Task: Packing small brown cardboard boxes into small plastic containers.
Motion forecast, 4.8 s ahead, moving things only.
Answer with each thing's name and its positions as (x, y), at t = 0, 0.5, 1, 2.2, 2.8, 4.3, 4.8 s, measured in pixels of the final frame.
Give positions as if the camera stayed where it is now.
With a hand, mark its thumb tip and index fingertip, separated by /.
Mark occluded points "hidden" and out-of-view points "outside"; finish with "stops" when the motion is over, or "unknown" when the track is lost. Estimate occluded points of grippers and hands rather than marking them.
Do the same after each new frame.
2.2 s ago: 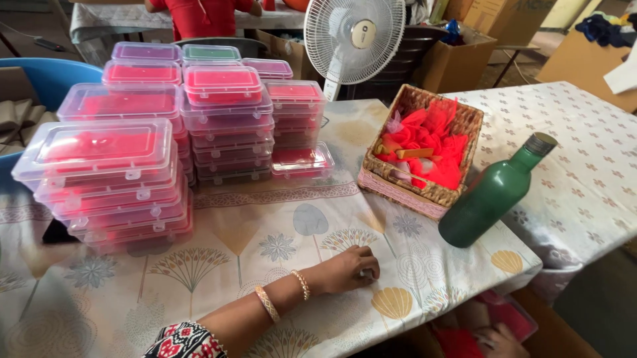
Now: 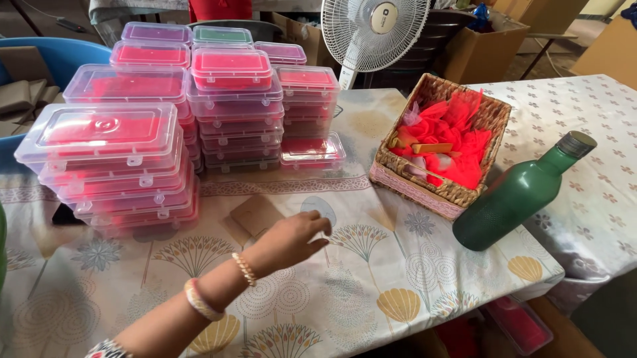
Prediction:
red mesh fabric: (458, 336) (458, 336) hidden outside outside outside (464, 342)
clear plastic container: hidden hidden (479, 331) (479, 331) (478, 334) (492, 327) (501, 335)
left hand: (328, 244)/(327, 235) (331, 245)/(333, 226) stops

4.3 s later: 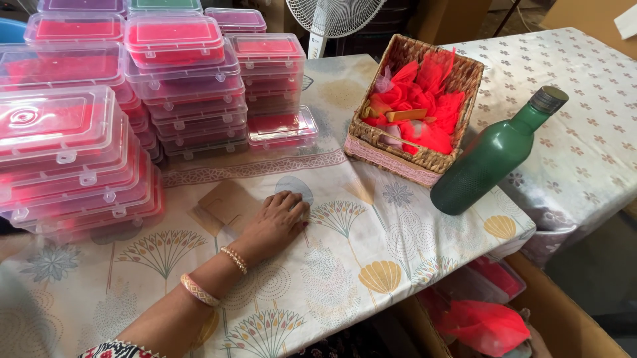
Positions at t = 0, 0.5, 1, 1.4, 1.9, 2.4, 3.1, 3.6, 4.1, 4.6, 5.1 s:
small brown cardboard box: hidden hidden hidden hidden (497, 274) (431, 229) (288, 201) (278, 201) (274, 200) (279, 199) (279, 200)
floral wiping cloth: (520, 343) (499, 336) (477, 328) (460, 322) (495, 309) (444, 275) (325, 202) (296, 179) (287, 197) (295, 198) (291, 202)
red mesh fabric: (483, 324) (445, 304) (445, 304) (445, 304) hidden hidden hidden hidden hidden hidden hidden
clear plastic container: (470, 286) (479, 293) (489, 300) (496, 295) hidden hidden hidden hidden hidden hidden hidden
left hand: (306, 225)/(307, 206) (306, 225)/(307, 208) (307, 226)/(308, 209) (307, 227)/(309, 210) (306, 225)/(308, 208) (310, 214)/(310, 202) (282, 205)/(271, 180) (287, 215)/(272, 172) stops

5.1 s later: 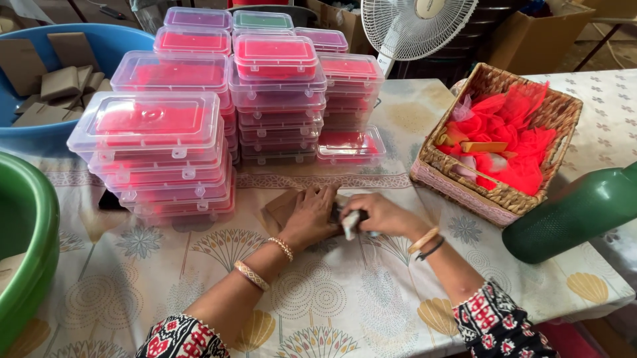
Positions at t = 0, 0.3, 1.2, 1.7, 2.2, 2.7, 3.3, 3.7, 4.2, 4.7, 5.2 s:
small brown cardboard box with cut marks: (282, 208) (282, 208) (282, 208) (282, 208) (282, 208) (282, 208) (304, 220) (333, 212) (320, 209) (319, 211) (335, 215)
small brown cardboard box: (338, 215) (346, 215) (343, 213) (354, 214) (355, 214) (354, 214) (393, 192) (401, 195) stops
floral wiping cloth: (350, 218) (343, 200) (346, 219) (397, 218) hidden hidden (396, 174) (397, 156) (334, 208) (323, 199) (336, 202)
left hand: (347, 234)/(338, 183) (353, 232)/(336, 182) (341, 228)/(348, 179) (349, 233)/(348, 186) (352, 237)/(353, 184) (356, 236)/(352, 181) (301, 246)/(318, 196) (324, 232)/(325, 192) (325, 230)/(328, 187) stops
right hand: (357, 228)/(345, 217) (352, 210)/(343, 190) (365, 229)/(345, 220) (408, 221)/(389, 223) (356, 198)/(350, 183) (356, 198)/(352, 186) (399, 178)/(406, 173) (396, 162)/(402, 157) (333, 222)/(328, 213) (324, 217)/(324, 201) (349, 218)/(336, 210)

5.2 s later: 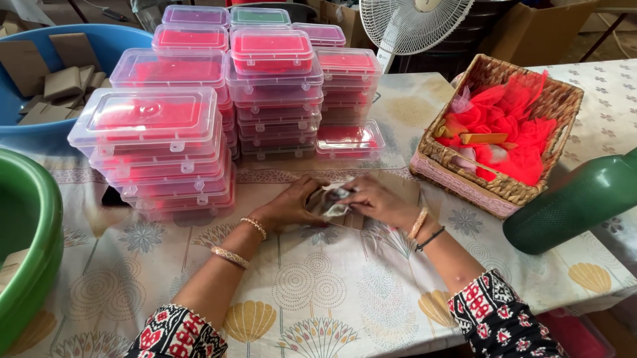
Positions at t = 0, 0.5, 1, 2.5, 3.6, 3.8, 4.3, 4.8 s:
small brown cardboard box with cut marks: (336, 212) (329, 205) (332, 206) (354, 212) (336, 183) (337, 184) (340, 196) (337, 202)
floral wiping cloth: (336, 199) (344, 215) (358, 220) (359, 171) (342, 208) (345, 206) (362, 182) (364, 166)
left hand: (327, 229)/(330, 184) (327, 225)/(328, 189) (327, 227)/(329, 190) (348, 207)/(362, 207) (314, 179)/(339, 191) (316, 179)/(341, 191) (325, 187)/(344, 210) (329, 225)/(328, 173)
right hand: (349, 214)/(337, 207) (354, 220)/(350, 213) (364, 220)/(360, 216) (366, 187)/(360, 172) (328, 245)/(320, 244) (330, 250)/(326, 245) (370, 184)/(366, 178) (370, 170)/(367, 153)

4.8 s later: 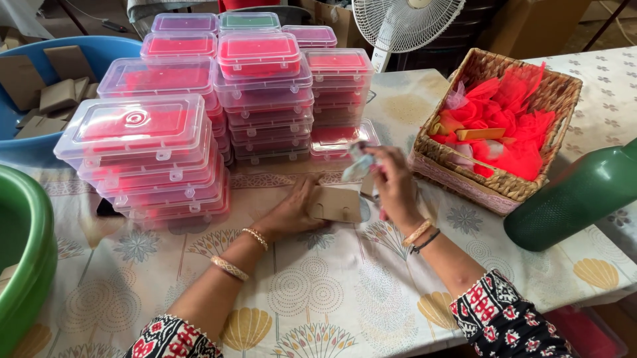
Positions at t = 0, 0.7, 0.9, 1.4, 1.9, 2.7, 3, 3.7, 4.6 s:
small brown cardboard box with cut marks: (334, 204) (326, 201) (324, 201) (328, 200) (327, 202) (331, 220) (328, 208) (341, 223) (324, 194)
small brown cardboard box: (371, 186) (371, 186) (371, 186) (371, 186) (377, 194) (322, 210) (317, 193) (327, 226) (323, 199)
floral wiping cloth: (361, 167) (355, 197) (358, 197) (394, 183) (385, 162) (320, 194) (327, 186) (343, 179) (365, 206)
left hand: (328, 227)/(326, 175) (330, 231)/(323, 169) (331, 231)/(324, 170) (323, 224)/(320, 168) (333, 208)/(329, 183) (318, 191)/(324, 182) (309, 180)/(315, 172) (337, 195)/(340, 180) (328, 204)/(326, 157)
right hand: (367, 171)/(364, 153) (331, 222)/(322, 213) (340, 225)/(327, 219) (382, 183)/(380, 173) (378, 168)/(393, 169) (325, 211)/(322, 180) (341, 201)/(329, 176) (353, 190)/(349, 163) (362, 178)/(353, 191)

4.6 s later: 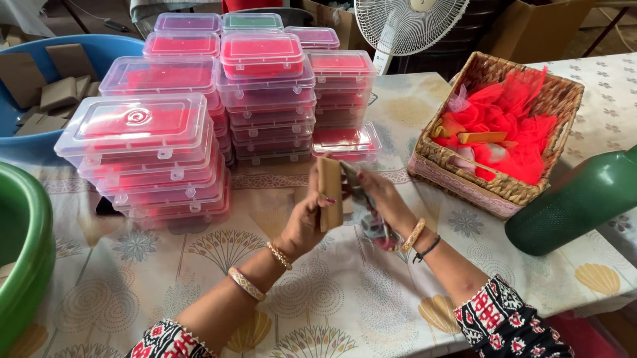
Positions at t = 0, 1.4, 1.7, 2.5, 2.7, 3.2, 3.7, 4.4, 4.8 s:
small brown cardboard box with cut marks: (325, 194) (324, 202) (323, 210) (326, 204) (331, 206) (338, 202) stops
small brown cardboard box: (334, 193) (325, 196) (325, 204) (323, 196) (329, 200) (338, 194) stops
floral wiping cloth: (366, 207) (382, 200) (388, 214) (359, 196) (339, 194) (370, 196) (353, 193) stops
left hand: (330, 204)/(328, 157) (315, 206)/(307, 181) (314, 223)/(304, 190) (325, 216)/(319, 191) (328, 208)/(317, 200) (328, 206)/(325, 176) (329, 208)/(326, 184) (332, 201)/(332, 186) (333, 194)/(329, 189)
right hand: (364, 178)/(354, 191) (379, 166)/(370, 162) (370, 204)/(366, 189) (359, 206)/(345, 177) (346, 219)/(339, 192) (360, 186)/(361, 187) (347, 207)/(346, 177) (354, 189)/(349, 180) (360, 183)/(352, 183)

